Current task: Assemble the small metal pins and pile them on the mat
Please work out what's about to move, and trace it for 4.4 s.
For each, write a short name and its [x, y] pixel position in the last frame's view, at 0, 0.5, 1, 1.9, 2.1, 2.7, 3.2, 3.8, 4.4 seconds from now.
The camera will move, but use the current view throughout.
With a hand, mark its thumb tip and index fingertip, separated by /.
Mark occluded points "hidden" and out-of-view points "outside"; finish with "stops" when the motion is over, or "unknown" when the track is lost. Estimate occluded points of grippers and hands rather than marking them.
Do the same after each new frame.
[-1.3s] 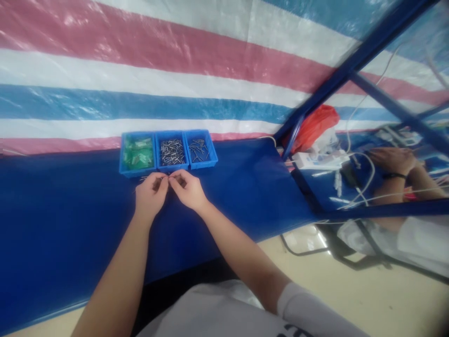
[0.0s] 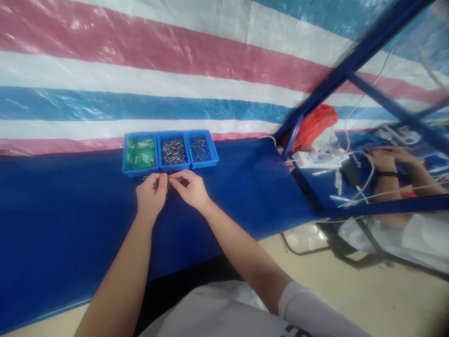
left hand: [165, 176]/[166, 180] [173, 182]/[171, 176] [170, 178]/[170, 177] [169, 179]/[170, 175] [168, 178]/[170, 177] [168, 179]/[169, 174] [169, 180]/[168, 173] [168, 179]/[167, 172] [165, 179]/[169, 180]
right hand: [170, 179]/[169, 179] [171, 176]/[174, 174] [174, 173]/[175, 172] [173, 176]/[174, 175] [173, 176]/[174, 175] [174, 176]/[176, 174] [174, 176]/[176, 174] stops

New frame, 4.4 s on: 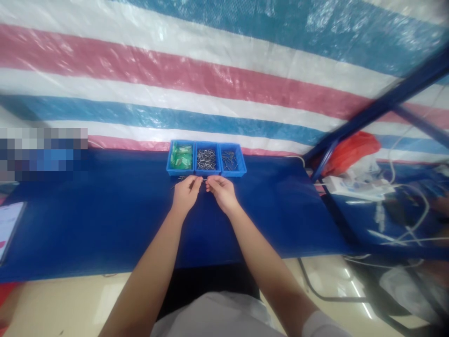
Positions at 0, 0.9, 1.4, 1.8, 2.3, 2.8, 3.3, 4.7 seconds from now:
left hand: [201, 179]/[202, 181] [201, 182]/[204, 183] [199, 181]/[201, 183] [200, 182]/[202, 184] [200, 181]/[202, 183] [200, 182]/[202, 185] [199, 185]/[200, 187] [200, 188]/[202, 191]
right hand: [208, 179]/[208, 179] [206, 179]/[206, 179] [204, 180]/[205, 181] [206, 181]/[206, 180] [206, 181]/[207, 180] [206, 180]/[207, 180] [208, 180]/[209, 180] [200, 189]/[200, 187]

